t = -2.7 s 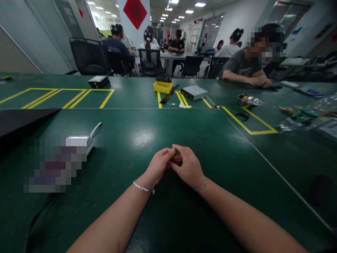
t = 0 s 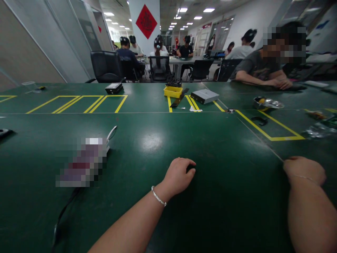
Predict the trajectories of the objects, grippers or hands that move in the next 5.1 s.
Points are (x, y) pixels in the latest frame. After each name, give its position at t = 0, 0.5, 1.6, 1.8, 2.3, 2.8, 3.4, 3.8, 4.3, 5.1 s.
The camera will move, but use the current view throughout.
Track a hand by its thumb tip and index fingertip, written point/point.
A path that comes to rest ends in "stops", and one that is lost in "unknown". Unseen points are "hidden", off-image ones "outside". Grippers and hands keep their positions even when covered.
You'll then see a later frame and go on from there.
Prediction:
small red plastic cap: hidden hidden (289, 157) (276, 154) (254, 150) (239, 146) (202, 161) (201, 165) (203, 162) (197, 159)
left hand: (196, 162)/(199, 158) (196, 162)/(199, 158) (193, 155)/(193, 152) (191, 152)/(192, 151) (191, 152)/(193, 152) (192, 153)/(194, 152) (190, 156)/(190, 152) (191, 156)/(191, 152) (194, 156)/(194, 152) (191, 153)/(190, 151)
right hand: (286, 155)/(289, 154) (286, 155)/(284, 154) (202, 153)/(197, 140) (253, 135)/(261, 128) (271, 152)/(272, 152) (242, 139)/(239, 137) (201, 150)/(199, 151) (199, 155)/(197, 155) (199, 153)/(197, 151) (196, 156)/(191, 148)

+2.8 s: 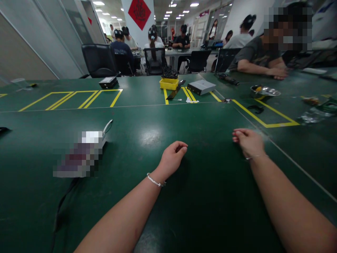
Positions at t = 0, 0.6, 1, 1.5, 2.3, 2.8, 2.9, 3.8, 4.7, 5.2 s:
small red plastic cap: (234, 134) (196, 145) (195, 149) (197, 147) (191, 143) (199, 143) (221, 135) (299, 149) stops
small black and metal component: hidden (184, 147) (186, 147) (190, 147) (185, 144) (195, 144) (218, 135) (294, 150) (250, 139) (227, 133)
left hand: (188, 141)/(190, 141) (186, 144)/(186, 141) (187, 144)/(187, 141) (190, 144)/(190, 141) (187, 142)/(186, 140) (192, 148)/(191, 141) (189, 145)/(189, 139) (187, 145)/(190, 138) (189, 148)/(192, 141) (191, 147)/(191, 140)
right hand: (238, 127)/(235, 125) (197, 138)/(194, 139) (194, 143)/(193, 142) (195, 141)/(193, 139) (191, 144)/(187, 137) (201, 135)/(198, 133) (224, 127)/(221, 125) (228, 132)/(226, 123) (284, 142)/(278, 139) (230, 131)/(224, 123)

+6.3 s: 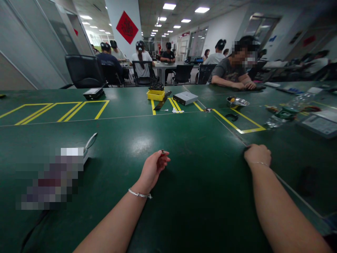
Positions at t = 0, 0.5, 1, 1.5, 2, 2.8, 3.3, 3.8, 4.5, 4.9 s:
small red plastic cap: (212, 152) (177, 152) (178, 153) (176, 158) (173, 156) (173, 158) hidden hidden hidden hidden
small black and metal component: (163, 152) (170, 153) (172, 156) (172, 159) (170, 157) (171, 159) (248, 143) hidden hidden hidden
left hand: (164, 144)/(170, 147) (171, 150)/(170, 145) (175, 153)/(174, 148) (175, 155)/(175, 151) (173, 153)/(172, 149) (172, 155)/(173, 153) (173, 155)/(170, 144) (173, 155)/(174, 147) (174, 154)/(175, 146) (172, 155)/(176, 147)
right hand: (250, 143)/(246, 141) (180, 141)/(180, 142) (178, 152)/(179, 145) (180, 154)/(174, 147) (178, 153)/(173, 148) (174, 152)/(173, 152) (244, 128)/(239, 129) (228, 141)/(222, 130) (237, 136)/(234, 128) (257, 147)/(252, 143)

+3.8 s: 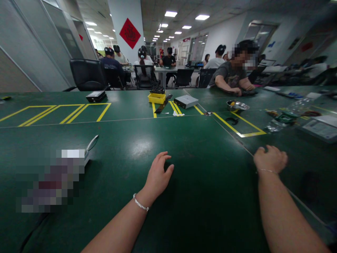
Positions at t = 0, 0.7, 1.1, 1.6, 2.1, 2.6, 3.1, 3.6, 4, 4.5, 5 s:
small red plastic cap: hidden hidden hidden (259, 156) (259, 156) (235, 158) (207, 160) (177, 162) (176, 159) (176, 157) (173, 159)
small black and metal component: hidden hidden hidden (232, 139) (216, 145) (196, 151) (167, 161) (166, 163) (171, 158) (173, 160) (172, 163)
left hand: (173, 158)/(174, 150) (175, 158)/(176, 149) (173, 158)/(177, 151) (175, 157)/(177, 153) (173, 157)/(174, 157) (169, 151)/(171, 150) (173, 155)/(171, 149) (171, 156)/(171, 152) (171, 152)/(171, 151) (173, 153)/(176, 152) (172, 153)/(175, 152)
right hand: (228, 145)/(222, 134) (237, 140)/(235, 131) (258, 151)/(253, 147) (233, 136)/(229, 130) (175, 162)/(168, 153) (255, 145)/(268, 147) (198, 138)/(199, 139) (179, 150)/(174, 148) (179, 152)/(176, 148) (177, 152)/(175, 149) (176, 154)/(170, 149)

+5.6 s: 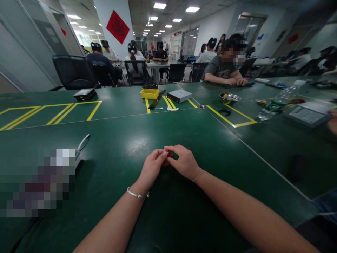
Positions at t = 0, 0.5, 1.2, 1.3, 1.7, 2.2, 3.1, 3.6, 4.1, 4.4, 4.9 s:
small red plastic cap: (167, 150) (208, 147) (254, 142) (254, 142) (254, 142) (254, 142) (254, 142) hidden hidden hidden hidden
small black and metal component: (171, 154) (209, 149) (252, 143) (252, 143) hidden hidden (168, 152) (161, 157) (163, 154) (163, 153) (167, 153)
left hand: (170, 145)/(171, 147) (169, 146)/(170, 146) (171, 148)/(173, 142) (171, 148)/(173, 142) (172, 151)/(173, 146) (173, 152)/(176, 149) (172, 148)/(171, 145) (168, 146)/(167, 144) (168, 145)/(170, 147) (169, 147)/(168, 145) (169, 151)/(171, 147)
right hand: (169, 150)/(165, 141) (247, 129)/(249, 130) (168, 156)/(165, 142) (174, 150)/(170, 140) (246, 128)/(258, 128) (251, 134)/(258, 135) (177, 144)/(174, 140) (235, 127)/(241, 121) (247, 136)/(244, 135) (215, 129)/(213, 128) (176, 148)/(173, 145)

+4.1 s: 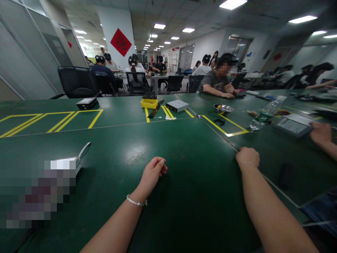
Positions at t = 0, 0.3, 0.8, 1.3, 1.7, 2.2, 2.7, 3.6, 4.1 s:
small red plastic cap: hidden hidden hidden (169, 179) (169, 182) (165, 179) (167, 180) (229, 165) (258, 157)
small black and metal component: (162, 162) (162, 160) (165, 160) (169, 185) (167, 184) (169, 183) (171, 184) (229, 167) (257, 159)
left hand: (167, 153)/(168, 155) (167, 155)/(167, 153) (168, 159)/(169, 155) (171, 184)/(173, 180) (169, 182)/(171, 178) (170, 180)/(171, 176) (171, 179)/(172, 177) (146, 161)/(146, 160) (155, 170)/(158, 166)
right hand: (240, 145)/(237, 144) (211, 138)/(208, 136) (174, 156)/(171, 153) (172, 176)/(168, 173) (175, 179)/(165, 173) (171, 183)/(164, 168) (171, 181)/(166, 174) unknown

